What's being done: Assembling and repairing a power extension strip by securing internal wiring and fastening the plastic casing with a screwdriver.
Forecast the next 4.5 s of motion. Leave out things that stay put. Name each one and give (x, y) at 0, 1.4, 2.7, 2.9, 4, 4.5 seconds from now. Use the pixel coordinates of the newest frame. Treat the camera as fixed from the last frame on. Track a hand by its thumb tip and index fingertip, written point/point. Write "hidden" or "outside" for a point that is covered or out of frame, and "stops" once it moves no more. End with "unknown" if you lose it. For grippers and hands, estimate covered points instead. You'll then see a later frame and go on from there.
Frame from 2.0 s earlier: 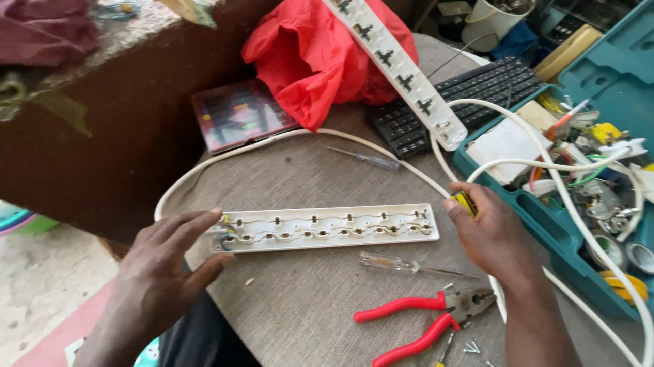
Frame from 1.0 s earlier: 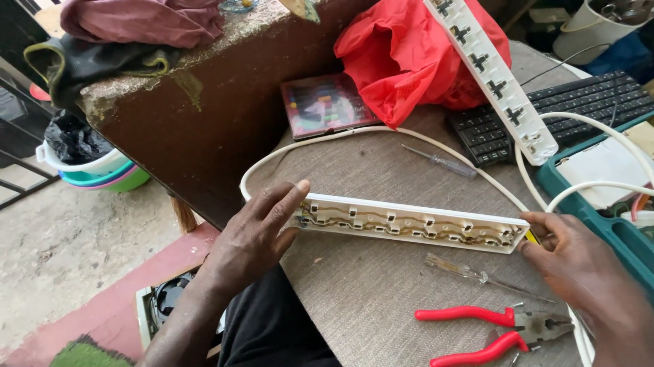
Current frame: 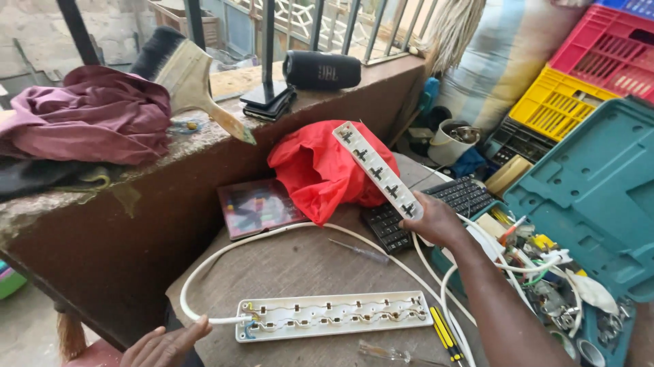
white power strip cover with black shutters: (378, 171) (308, 336) (309, 347) stops
left hand: (216, 366)/(200, 313) (224, 357)/(254, 350) (234, 361)/(266, 356) (234, 362)/(267, 359) stops
right hand: (401, 222)/(410, 195) outside/(364, 307) outside/(307, 337) outside/(304, 343) outside/(307, 358) outside/(309, 342)

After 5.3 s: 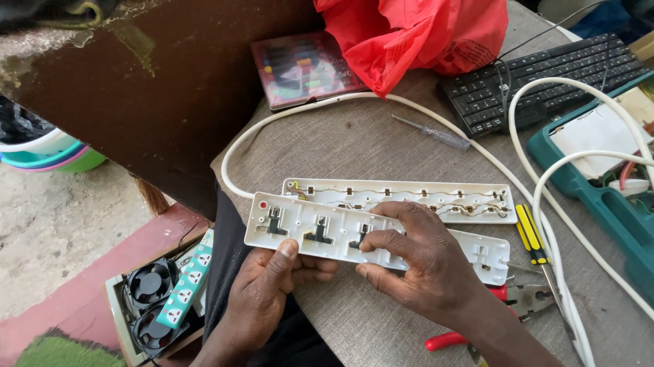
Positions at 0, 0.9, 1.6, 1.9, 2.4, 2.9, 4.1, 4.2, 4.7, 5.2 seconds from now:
white power strip base with wiring and cord: (399, 196) (399, 196) (399, 196) (399, 196) (338, 212) (316, 206) (393, 152) (379, 173) (387, 176) (387, 176)
white power strip cover with black shutters: (372, 236) (375, 242) (374, 242) (375, 242) (380, 241) (380, 240) (354, 259) (370, 257) (403, 249) (412, 255)
left hand: (289, 244)/(323, 244) (291, 247)/(325, 246) (292, 249)/(327, 245) (292, 250)/(328, 248) (295, 250)/(327, 233) (299, 250)/(329, 255) (271, 274)/(295, 274) (290, 270)/(311, 274) (317, 282)/(305, 298) (300, 279)/(275, 204)
right hand: (361, 269)/(367, 249) (361, 273)/(370, 230) (368, 273)/(371, 240) (367, 273)/(371, 237) (339, 271)/(343, 229) (331, 263)/(327, 229) (428, 201)/(423, 154) (428, 195)/(425, 147) (442, 142)/(441, 129) (461, 149)/(464, 127)

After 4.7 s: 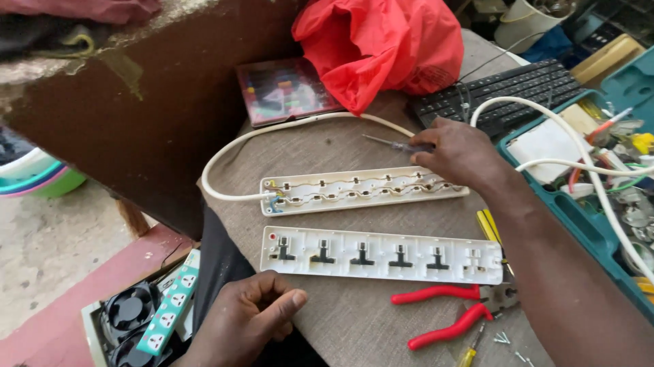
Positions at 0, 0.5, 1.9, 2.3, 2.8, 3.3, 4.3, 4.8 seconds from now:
white power strip cover with black shutters: (381, 255) (388, 260) (392, 264) (393, 264) (394, 261) (395, 262) stops
clear bluish tester screwdriver: (402, 146) (399, 156) (293, 268) (286, 270) (291, 268) (292, 270) stops
left hand: (302, 291)/(290, 308) (285, 289)/(259, 217) (302, 296)/(269, 238) (304, 296)/(273, 239) (304, 297)/(274, 238) (304, 296)/(274, 238) (303, 296)/(283, 246) (303, 298)/(285, 251)
right hand: (413, 155)/(412, 143) (427, 161)/(429, 141) (334, 268)/(338, 257) (333, 268)/(334, 261) stops

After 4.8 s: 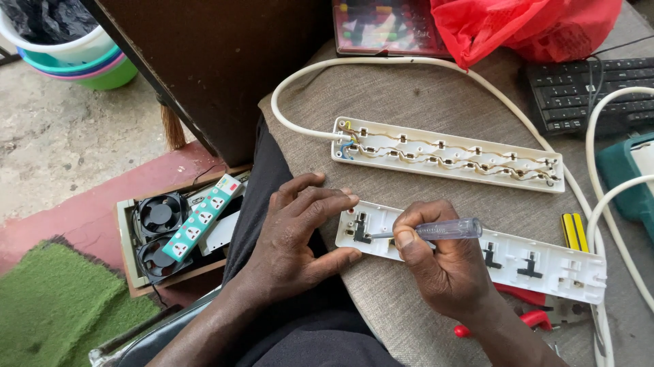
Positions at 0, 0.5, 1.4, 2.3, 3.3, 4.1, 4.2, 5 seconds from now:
clear bluish tester screwdriver: (427, 231) (428, 234) (424, 236) (426, 219) (425, 217) (437, 219) (438, 220) (431, 216)
left hand: (360, 256)/(354, 202) (361, 256)/(354, 203) (362, 257)/(358, 221) (359, 255)/(349, 202) (360, 256)/(350, 204) (357, 251)/(355, 213) (355, 240)/(358, 213) (357, 236)/(365, 220)
right hand: (403, 234)/(403, 232) (404, 235)/(403, 232) (400, 236)/(399, 235) (401, 221)/(406, 211) (399, 214)/(402, 215) (416, 213)/(420, 213) (418, 215)/(420, 216) (397, 209)/(410, 224)

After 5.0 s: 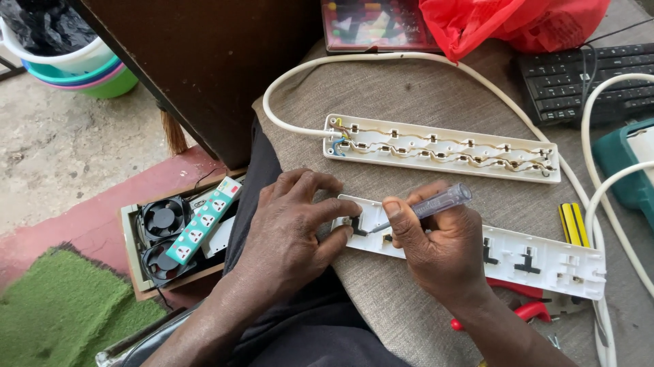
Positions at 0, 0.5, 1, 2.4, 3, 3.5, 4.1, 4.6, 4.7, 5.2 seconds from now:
clear bluish tester screwdriver: (423, 208) (420, 216) (426, 216) (443, 205) (444, 206) (442, 206) (422, 206) (414, 196) stops
left hand: (350, 230)/(358, 214) (360, 229)/(352, 219) (358, 236)/(354, 219) (366, 260)/(354, 222) (366, 257)/(355, 227) (359, 244)/(355, 209) (356, 237)/(350, 209) stops
right hand: (389, 202)/(403, 217) (391, 208)/(408, 221) (398, 209)/(407, 212) (422, 200)/(427, 200) (424, 199)/(428, 199) (420, 198)/(425, 200) (392, 203)/(400, 204) (386, 193)/(394, 197) stops

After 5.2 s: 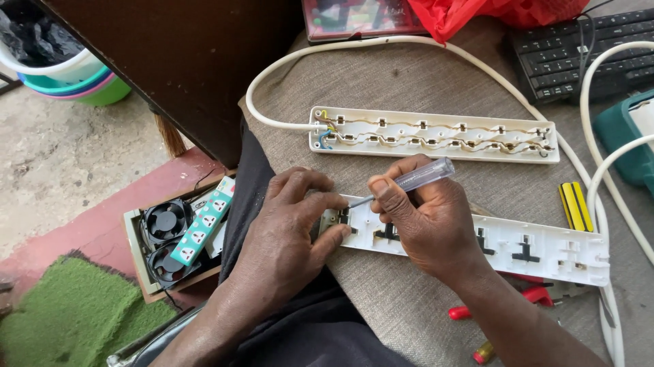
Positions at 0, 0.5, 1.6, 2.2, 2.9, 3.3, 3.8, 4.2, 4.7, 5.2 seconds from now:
white power strip cover with black shutters: (464, 240) (465, 240) (462, 239) (461, 237) (448, 237) (454, 233) (454, 227) (457, 229) stops
clear bluish tester screwdriver: (403, 183) (398, 189) (405, 202) (408, 201) (469, 201) (459, 221) stops
left hand: (349, 231)/(346, 203) (348, 230)/(345, 203) (342, 227)/(343, 217) (341, 225)/(343, 217) (349, 257)/(342, 204) (368, 252)/(349, 196) (372, 248)/(377, 227) (375, 246)/(373, 239) (376, 250)/(372, 234) (374, 253)/(368, 224)
right hand: (374, 184)/(382, 185) (369, 188)/(377, 190) (375, 199)/(385, 209) (377, 200)/(388, 208) (437, 196)/(443, 200) (430, 216)/(436, 220) (429, 216)/(435, 218) (428, 217)/(431, 221) stops

